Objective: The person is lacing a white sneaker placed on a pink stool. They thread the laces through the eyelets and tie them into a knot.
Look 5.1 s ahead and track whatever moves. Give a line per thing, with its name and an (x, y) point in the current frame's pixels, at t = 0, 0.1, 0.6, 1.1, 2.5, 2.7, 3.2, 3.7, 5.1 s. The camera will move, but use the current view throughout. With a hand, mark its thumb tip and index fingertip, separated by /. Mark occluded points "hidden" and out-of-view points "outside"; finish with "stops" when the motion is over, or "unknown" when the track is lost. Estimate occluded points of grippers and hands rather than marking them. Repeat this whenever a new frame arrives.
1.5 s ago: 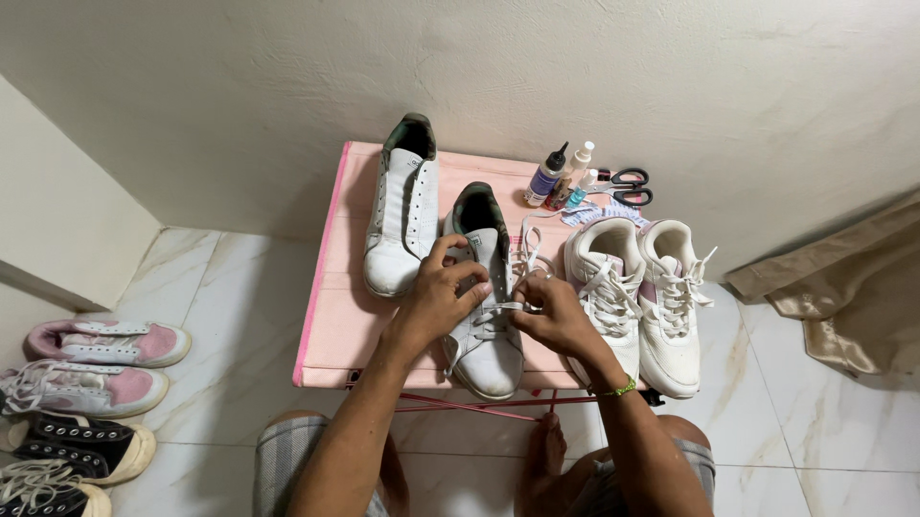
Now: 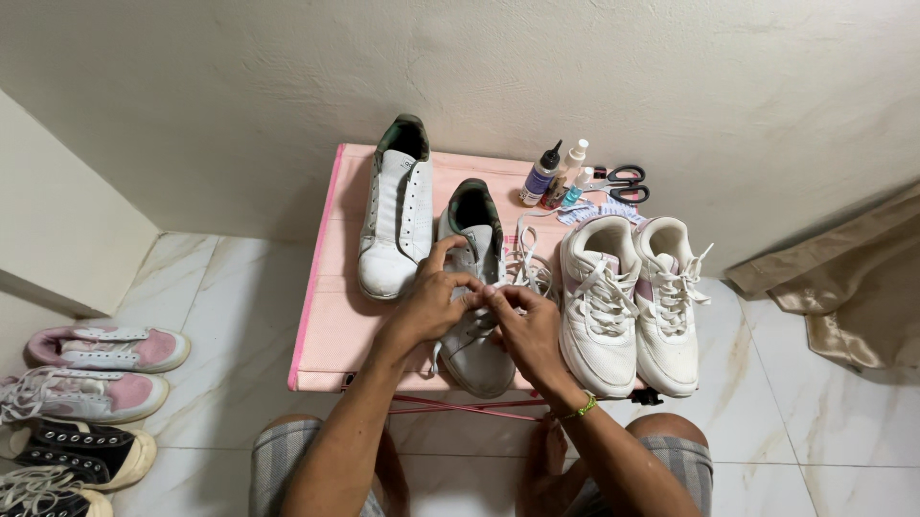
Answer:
left hand: (489, 296)/(484, 295) (488, 302)/(486, 296) (489, 328)/(481, 298) (496, 319)/(481, 296) (478, 272)/(494, 260) (474, 257)/(486, 277) (472, 256)/(485, 280) (470, 258)/(483, 280) (471, 264)/(484, 285)
right hand: (487, 284)/(484, 296) (490, 286)/(486, 295) (515, 279)/(518, 279) (524, 276)/(530, 266) (501, 287)/(504, 280) (512, 280)/(515, 275) (516, 274)/(527, 262) (518, 273)/(527, 262) (508, 287)/(516, 252)

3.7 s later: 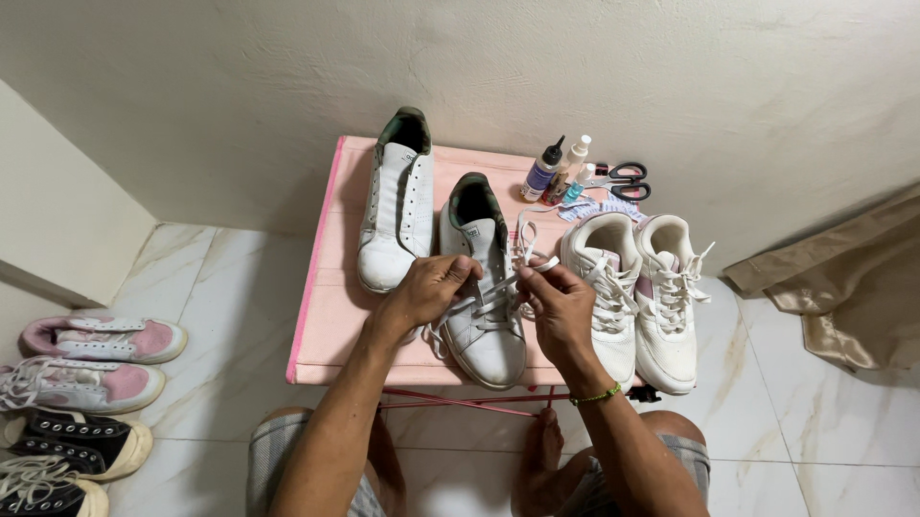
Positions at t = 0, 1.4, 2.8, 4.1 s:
right hand: (518, 269)/(527, 259) (508, 284)/(517, 248) (499, 282)/(505, 274) (502, 286)/(525, 235)

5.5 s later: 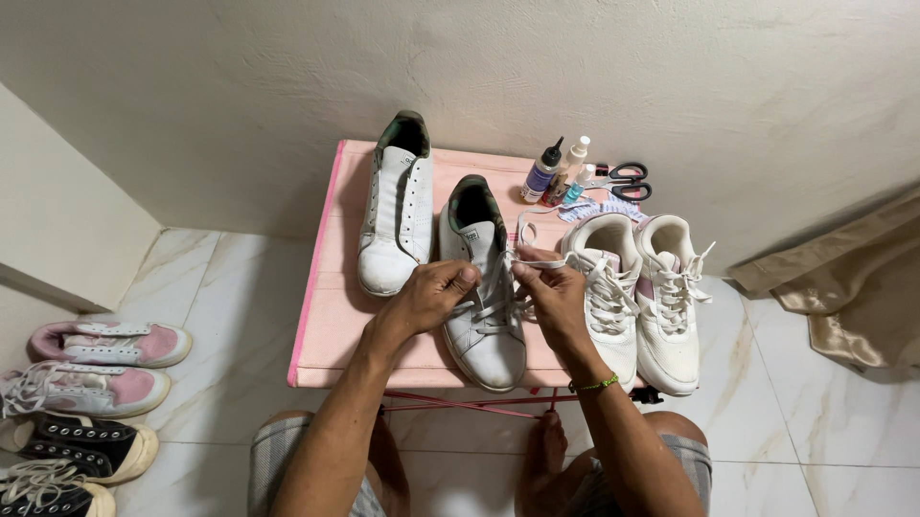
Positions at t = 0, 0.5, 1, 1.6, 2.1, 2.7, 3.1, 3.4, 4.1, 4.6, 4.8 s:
left hand: (476, 267)/(482, 282) (475, 267)/(479, 284) (482, 279)/(482, 283) (488, 287)/(480, 282) (482, 295)/(489, 293) (485, 287)/(477, 292) (486, 307)/(482, 290) (482, 316)/(478, 293) (487, 295)/(486, 284) (484, 300)/(484, 295) (485, 303)/(481, 293)
right hand: (515, 265)/(522, 243) (508, 286)/(559, 215) (500, 307)/(499, 285) (536, 262)/(525, 263) (527, 253)/(543, 224) (482, 291)/(482, 285) (503, 272)/(496, 281) (491, 294)/(499, 268) (512, 270)/(542, 232) (500, 278)/(506, 267) (493, 281)/(495, 286)

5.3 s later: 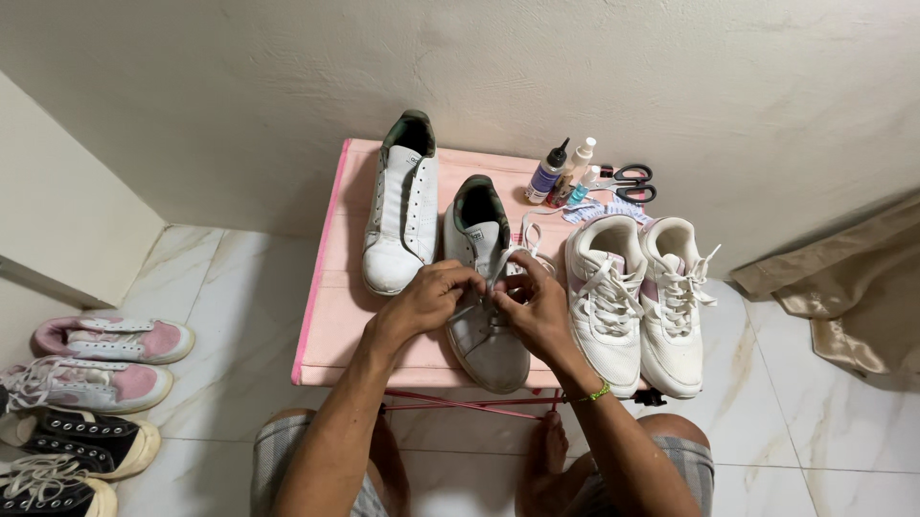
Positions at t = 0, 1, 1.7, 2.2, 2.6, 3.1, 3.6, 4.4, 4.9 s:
left hand: (461, 289)/(482, 289) (447, 282)/(446, 287) (460, 264)/(469, 273) (450, 248)/(464, 253) (448, 246)/(461, 250) (444, 247)/(458, 250) (441, 249)/(454, 250) (435, 245)/(447, 247) (427, 244)/(442, 248)
right hand: (493, 295)/(502, 257) (498, 281)/(501, 273) (501, 276)/(501, 273) (496, 277)/(499, 278) (498, 285)/(502, 281) (508, 287)/(504, 284) (505, 281)/(505, 280) (516, 266)/(515, 276) (508, 270)/(504, 273)

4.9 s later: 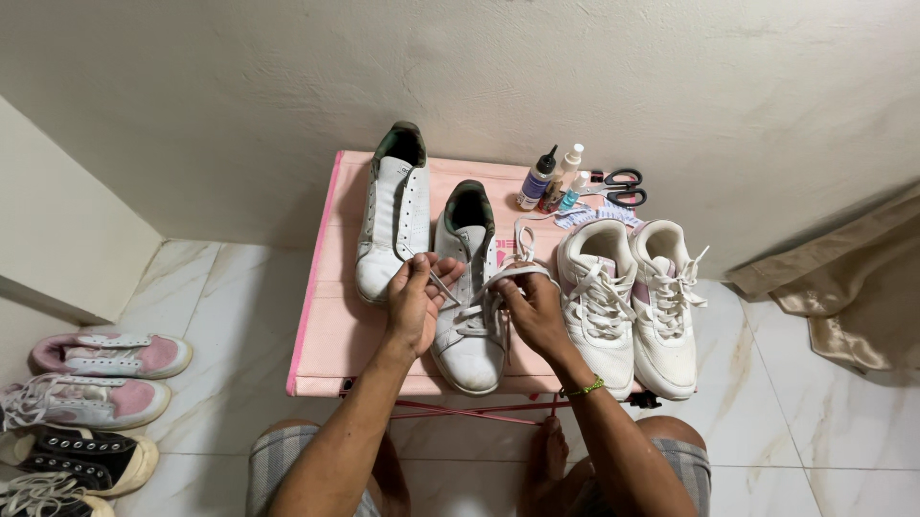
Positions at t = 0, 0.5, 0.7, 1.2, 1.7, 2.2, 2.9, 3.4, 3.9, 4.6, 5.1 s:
white flat shoelace: (471, 306) (469, 304) (470, 305) (470, 307) (470, 306) (475, 303) (487, 289) (497, 293) (482, 304) stops
left hand: (420, 253)/(435, 257) (442, 260)/(424, 267) (434, 263)/(421, 270) (435, 265)/(421, 271) (444, 262)/(424, 267) (476, 279)/(443, 276) (469, 292)/(475, 282) (489, 317)/(480, 305) (480, 304)/(474, 310) (496, 309)/(479, 310) (476, 289)/(471, 299)
right hand: (501, 277)/(496, 281) (508, 268)/(498, 275) (480, 288)/(495, 283) (483, 287)/(491, 293) (492, 283)/(492, 289) (500, 285)/(497, 287) (507, 265)/(504, 236) (524, 256)/(566, 230) (482, 285)/(496, 269) (494, 287)/(496, 267) (491, 318)/(501, 273)

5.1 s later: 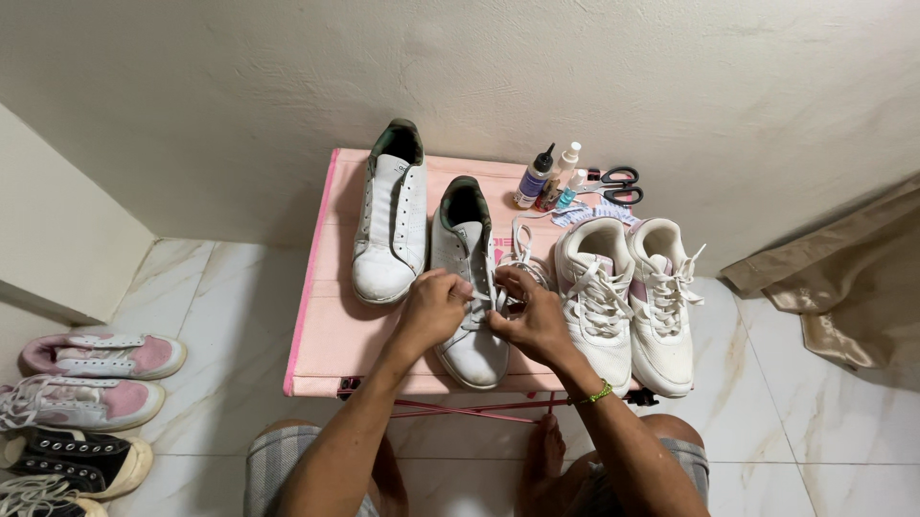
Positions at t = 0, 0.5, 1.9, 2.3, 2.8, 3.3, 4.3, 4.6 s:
left hand: (473, 287)/(469, 298) (472, 280)/(473, 298) (496, 297)/(489, 288) (488, 283)/(483, 285) (480, 284)/(480, 298) (474, 282)/(475, 294) (471, 282)/(476, 297) (481, 292)/(483, 293)
right hand: (489, 316)/(498, 271) (488, 315)/(497, 277) (487, 313)/(507, 306) (485, 309)/(506, 299) stops

